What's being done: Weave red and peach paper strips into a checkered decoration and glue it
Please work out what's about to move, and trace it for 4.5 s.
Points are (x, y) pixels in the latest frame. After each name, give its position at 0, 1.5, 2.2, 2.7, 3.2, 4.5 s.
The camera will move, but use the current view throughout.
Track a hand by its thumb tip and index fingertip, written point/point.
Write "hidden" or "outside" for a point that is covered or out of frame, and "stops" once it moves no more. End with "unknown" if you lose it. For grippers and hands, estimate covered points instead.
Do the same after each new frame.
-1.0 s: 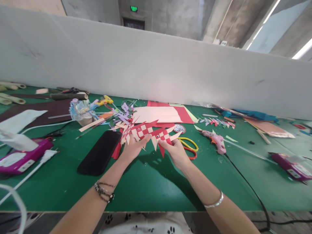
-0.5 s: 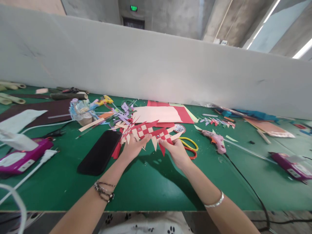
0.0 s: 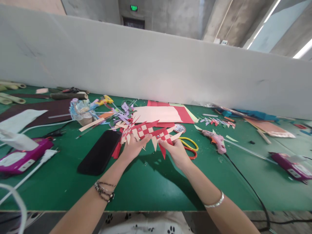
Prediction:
red and peach woven paper decoration: (151, 135) (151, 134) (151, 134) (151, 134) (151, 134) (142, 159)
right hand: (159, 140)/(158, 137) (160, 139)/(160, 137) (160, 139)/(160, 136) (160, 139)/(160, 136) (160, 139)/(160, 137) (172, 152)/(172, 142)

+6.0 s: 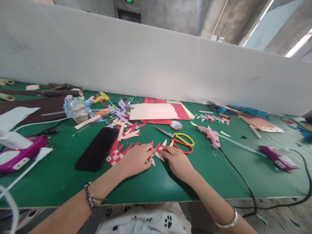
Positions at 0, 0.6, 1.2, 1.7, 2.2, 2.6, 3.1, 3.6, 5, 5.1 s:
red and peach woven paper decoration: (141, 153) (142, 152) (141, 153) (141, 153) (145, 153) (149, 155) (144, 147) (148, 154) (150, 147) (151, 146)
left hand: (150, 159)/(157, 152) (151, 164)/(156, 155) (153, 169)/(158, 157) (155, 174)/(159, 158) (147, 159)/(145, 141) (147, 160)/(153, 144) (145, 149)/(148, 132) (129, 149)/(126, 141) (131, 120)/(129, 121) (132, 116)/(130, 116)
right hand: (167, 157)/(158, 152) (171, 158)/(159, 154) (170, 158)/(159, 154) (168, 158)/(159, 154) (175, 152)/(166, 146) (179, 150)/(172, 145) (186, 144)/(182, 138) (147, 143)/(142, 137) (145, 135)/(142, 132) (145, 134)/(146, 135)

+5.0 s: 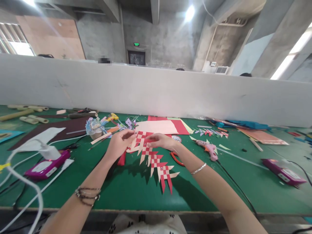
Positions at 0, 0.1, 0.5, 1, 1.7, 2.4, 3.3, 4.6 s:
red and peach woven paper decoration: (151, 156) (151, 155) (155, 134) (158, 129) (158, 135) (157, 138) (169, 130) (153, 147)
left hand: (137, 135)/(136, 135) (138, 132)/(137, 132) (143, 136)/(144, 130) (143, 140)/(149, 139) (156, 133)/(160, 129) (150, 128)/(148, 134) (132, 131)/(130, 135) (100, 129)/(99, 127)
right hand: (147, 146)/(145, 144) (147, 145)/(148, 147) (153, 125)/(155, 127) (156, 120)/(155, 121) (159, 129)/(159, 131) (158, 133)/(157, 135) (172, 127)/(168, 129) (156, 137)/(156, 135)

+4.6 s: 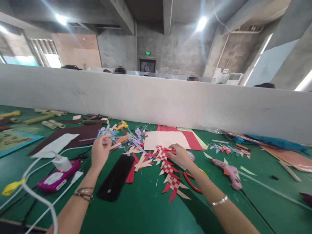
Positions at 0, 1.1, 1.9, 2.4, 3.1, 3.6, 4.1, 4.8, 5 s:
red and peach woven paper decoration: (167, 168) (168, 159) stops
light blue tassel with cord loop: hidden hidden (98, 126) (151, 177) (150, 186) (175, 179) (176, 179) (171, 175) (174, 179)
left hand: (112, 141)/(111, 138) (111, 139)/(113, 141) (110, 122)/(104, 115) (160, 171)/(158, 166) (155, 183)/(156, 176) (109, 182)/(108, 168) (111, 185)/(106, 168) (177, 175)/(178, 174) (173, 179)/(175, 188)
right hand: (169, 152)/(169, 149) (189, 178)/(186, 180) (189, 176)/(187, 180) (172, 176)/(170, 166) (176, 174)/(170, 175) (182, 171)/(177, 173) (184, 173)/(179, 175) (176, 173)/(169, 174) (178, 176)/(173, 176)

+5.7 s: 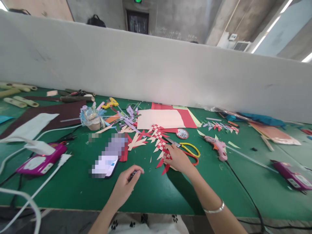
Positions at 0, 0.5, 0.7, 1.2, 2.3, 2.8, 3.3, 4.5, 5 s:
light blue tassel with cord loop: (133, 174) (75, 188) (68, 189) hidden hidden (84, 157) (66, 149) (82, 131) (143, 173)
left hand: (140, 170)/(142, 176) (111, 173)/(109, 165) (102, 167)/(101, 162) (109, 139)/(110, 136) (110, 143)/(109, 139) (116, 151)/(107, 134) (97, 136)/(94, 132) (92, 129)/(88, 125) (149, 173)/(152, 169)

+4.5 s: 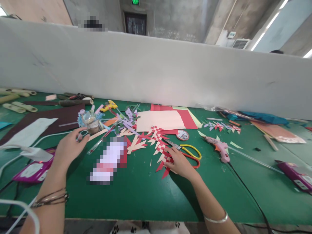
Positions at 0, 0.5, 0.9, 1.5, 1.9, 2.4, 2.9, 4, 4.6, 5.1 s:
red and peach woven paper decoration: (160, 146) (160, 148) (160, 148) (159, 147) (159, 146) (159, 145) (159, 150) (164, 138) (162, 136) (162, 135)
light blue tassel with cord loop: (80, 136) (142, 179) (147, 167) (129, 177) (129, 176) (129, 177) (128, 177) (125, 177) (145, 167) (144, 160)
left hand: (89, 134)/(86, 130) (149, 178)/(151, 173) (140, 175)/(155, 164) (142, 177)/(158, 164) (144, 175)/(158, 164) (146, 175)/(157, 166) (148, 174)/(157, 166) (145, 168)/(149, 157) (146, 166)/(149, 157) (142, 161)/(143, 160)
right hand: (166, 162)/(163, 150) (168, 157)/(164, 147) (165, 155)/(164, 155) (157, 152)/(153, 142) (154, 153)/(152, 144) (158, 163)/(152, 151) (158, 137)/(155, 132) (165, 116)/(164, 115) (165, 115)/(163, 114) (163, 163)/(159, 150)

